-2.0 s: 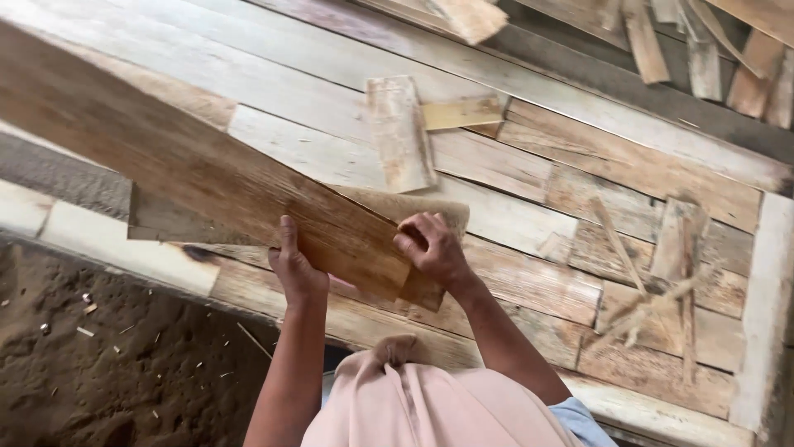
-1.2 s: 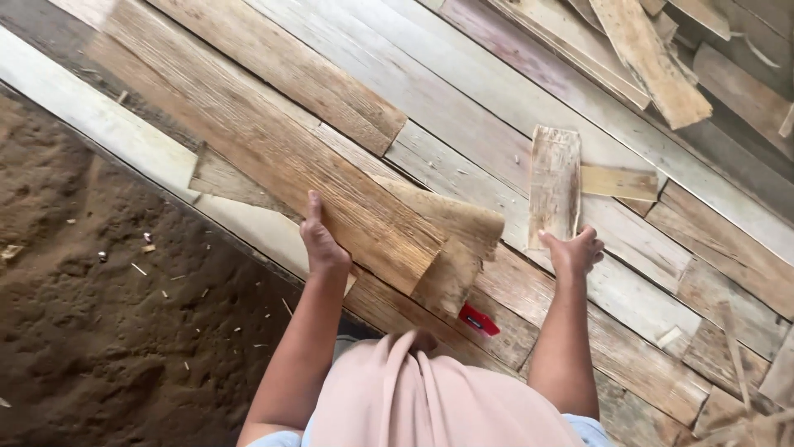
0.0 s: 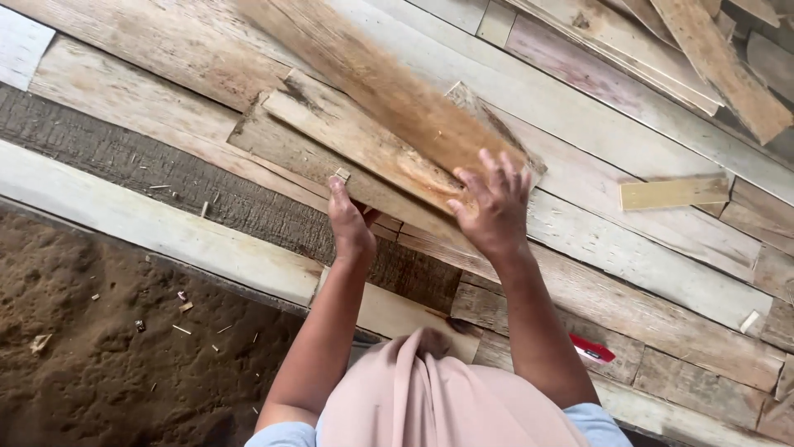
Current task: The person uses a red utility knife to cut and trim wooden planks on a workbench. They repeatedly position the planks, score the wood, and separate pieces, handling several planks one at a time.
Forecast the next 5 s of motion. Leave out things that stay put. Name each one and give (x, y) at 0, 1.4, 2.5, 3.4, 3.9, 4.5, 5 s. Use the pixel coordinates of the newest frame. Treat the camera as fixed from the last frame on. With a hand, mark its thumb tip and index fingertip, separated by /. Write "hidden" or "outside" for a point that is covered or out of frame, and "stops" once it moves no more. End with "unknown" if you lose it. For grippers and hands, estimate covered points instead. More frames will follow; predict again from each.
long orange-brown plank: (378, 81) (407, 80) stops
grey stained plank: (372, 143) (427, 148) stops
tan speckled plank: (354, 178) (469, 185) (443, 251) (435, 243) (593, 188) (587, 171) (513, 198)
pale wooden straightedge: (674, 192) (674, 192) (674, 192) (674, 192) (674, 192) (679, 194) (652, 161)
red utility knife: (589, 349) (589, 349) (563, 328) (596, 301) (692, 254) (673, 213) (689, 256)
left hand: (331, 180)/(343, 177) (453, 233)/(442, 207) (490, 316)/(471, 302) (471, 280)/(454, 270) (608, 244)/(592, 228) (600, 231)/(585, 229) (565, 254)/(545, 250)
right hand: (452, 203)/(457, 173) (505, 236)/(505, 211) (562, 345)/(565, 330) (577, 288)/(580, 278) (691, 234)/(695, 224) (661, 195)/(666, 182) (680, 239)/(701, 213)

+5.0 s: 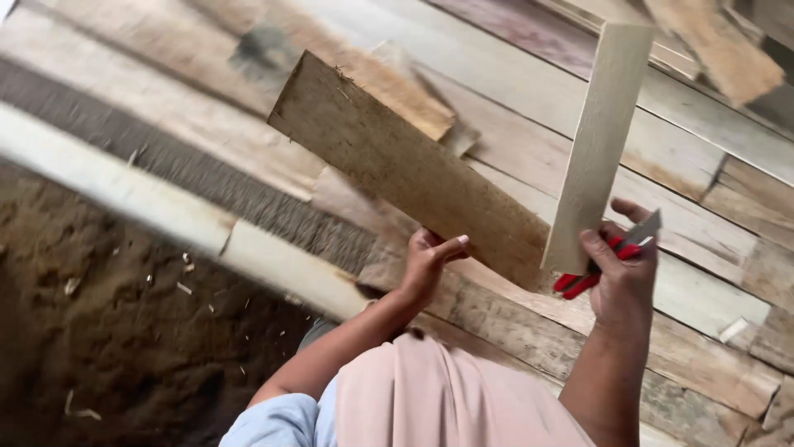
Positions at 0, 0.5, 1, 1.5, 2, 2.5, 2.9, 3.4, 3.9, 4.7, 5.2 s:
tan speckled plank: (409, 171) (258, 189) (142, 154) (157, 146) (198, 138) (190, 140) (175, 135) stops
pale wooden straightedge: (598, 149) (395, 175) (257, 163) (289, 173) (324, 187) (316, 187) (279, 190) (273, 180) (276, 184) (273, 184) (269, 188)
red utility knife: (608, 257) (351, 287) (150, 198) (195, 201) (245, 220) (250, 227) (201, 224) (196, 219) (204, 238) (201, 242) (215, 218)
left hand: (468, 239)/(454, 234) (305, 225)/(297, 219) (178, 185)/(174, 189) (182, 179)/(183, 181) (212, 171)/(207, 171) (195, 162)/(185, 167) (191, 168)/(189, 185) (248, 179)/(264, 159) (258, 194)/(273, 164) (254, 194)/(272, 165) (246, 209)/(270, 161)
right hand: (587, 233)/(619, 205) (360, 245)/(395, 206) (202, 201)/(248, 183) (229, 203)/(281, 196) (270, 220)/(320, 212) (267, 222)/(318, 208) (226, 219)/(273, 192) (216, 214)/(265, 196) (210, 233)/(264, 213) (212, 233)/(260, 211) (270, 204)/(280, 215)

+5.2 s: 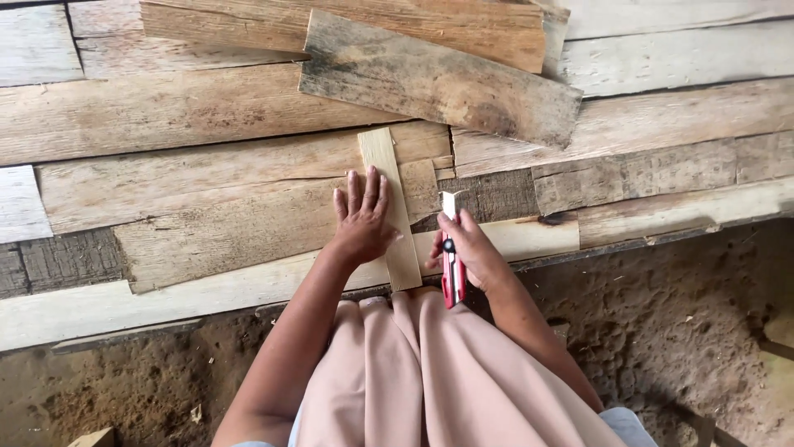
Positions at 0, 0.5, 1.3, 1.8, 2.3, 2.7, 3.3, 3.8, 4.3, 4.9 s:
red utility knife: (450, 251) (424, 235) (418, 222) (416, 221) (426, 263) (424, 270) (418, 222) (422, 224) (426, 253) (450, 279)
right hand: (440, 212)/(440, 217) (410, 231)/(415, 220) (402, 195)/(411, 193) (400, 193)/(409, 188) (411, 231)/(420, 217) (418, 254)/(424, 240) (403, 195)/(410, 192) (402, 191)/(410, 188) (408, 218)/(415, 214) (431, 239)/(441, 233)

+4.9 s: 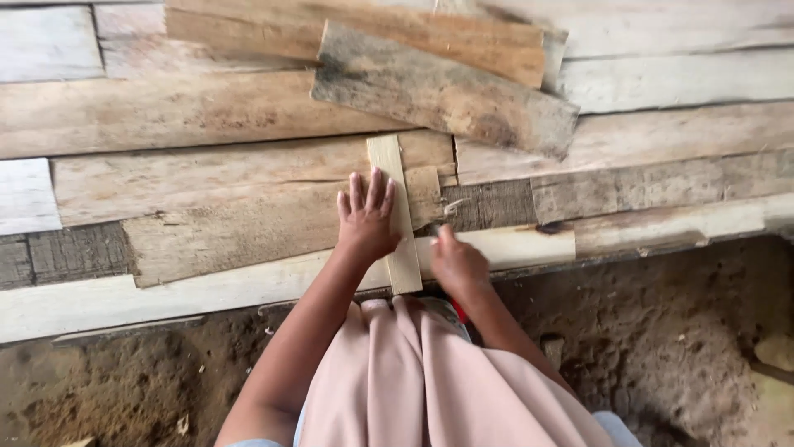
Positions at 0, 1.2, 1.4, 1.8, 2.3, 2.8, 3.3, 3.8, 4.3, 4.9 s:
tan speckled plank: (270, 230) (270, 230) (266, 227) (265, 230) (254, 233) (254, 238) (270, 220) stops
pale wooden straightedge: (397, 212) (483, 174) (507, 158) (514, 147) stops
red utility knife: (450, 283) (518, 248) (516, 243) (511, 234) (511, 234) (511, 234) (511, 234) (501, 217) (438, 238) (428, 234)
left hand: (402, 239)/(391, 184) (380, 208)/(371, 174) (381, 205)/(372, 178) (387, 188)/(385, 182) (396, 181)/(389, 181) (382, 176)/(378, 175) (395, 230)/(398, 203) (400, 214)/(398, 202) (391, 217)/(406, 211) (386, 224)/(410, 208)
right hand: (433, 243)/(442, 238) (472, 204)/(484, 194) (509, 191)/(536, 166) (429, 168)/(429, 171) (410, 186)/(424, 179) (421, 221)/(422, 198) (432, 216)/(430, 194) (490, 227)/(501, 214) (432, 250)/(433, 207) (421, 244)/(423, 200)

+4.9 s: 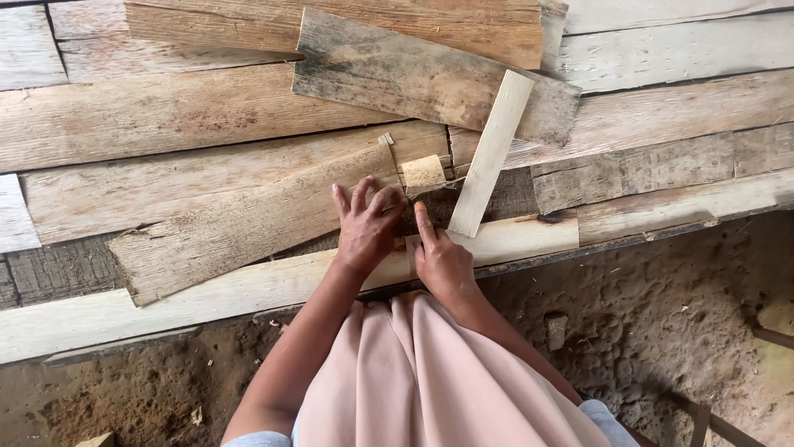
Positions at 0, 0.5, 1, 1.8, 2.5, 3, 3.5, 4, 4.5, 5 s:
tan speckled plank: (258, 223) (258, 223) (258, 223) (273, 228) (382, 202) (386, 202) (393, 203) (397, 201) stops
red utility knife: (426, 236) (418, 238) (443, 175) (502, 170) (530, 163) (535, 172) (548, 162) (546, 155) (559, 153) (561, 156)
small splintered wood offcut: (424, 175) (424, 175) (423, 173) (546, 54) stops
left hand: (382, 224)/(406, 206) (386, 218)/(405, 205) (384, 221)/(401, 206) (369, 234)/(349, 161) (456, 231)/(455, 187) (441, 211)/(411, 162) (433, 191)/(430, 166) (438, 190)/(433, 166) (439, 185)/(433, 163) (441, 174)/(441, 159)
right hand: (419, 244)/(419, 198) (423, 253)/(417, 207) (424, 190)/(448, 175) (479, 185)/(510, 166) (503, 172)/(508, 146) (511, 184)/(511, 157) (530, 172)/(531, 153) (531, 165)/(536, 149) (541, 160)/(548, 143) (537, 166)/(544, 149)

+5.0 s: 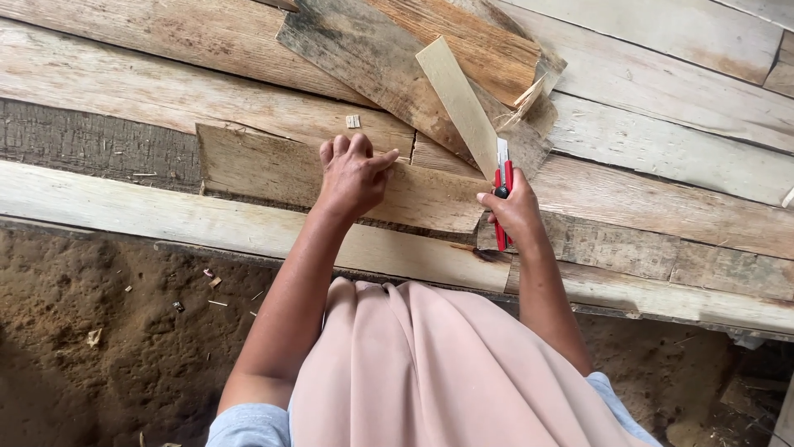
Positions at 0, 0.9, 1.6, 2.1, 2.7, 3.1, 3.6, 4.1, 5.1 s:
tan speckled plank: (341, 180) (341, 201) stops
red utility knife: (502, 195) (493, 203) (492, 204) (490, 213) (502, 211) (503, 209) (501, 210) (500, 209) (485, 203)
left hand: (390, 172)/(396, 158) (382, 196)/(390, 167) (404, 258)/(429, 198) (408, 257)/(427, 197) (414, 258)/(428, 199) (413, 256)/(432, 200) (413, 257)/(433, 203) (402, 253)/(412, 195) (407, 240)/(412, 197)
right hand: (481, 198)/(495, 185) (479, 205)/(491, 195) (480, 211)/(491, 199) (473, 219)/(482, 212) (484, 216)/(495, 206) (484, 212)/(496, 206) (486, 212)/(503, 206) (482, 212)/(499, 208) (470, 212)/(480, 200)

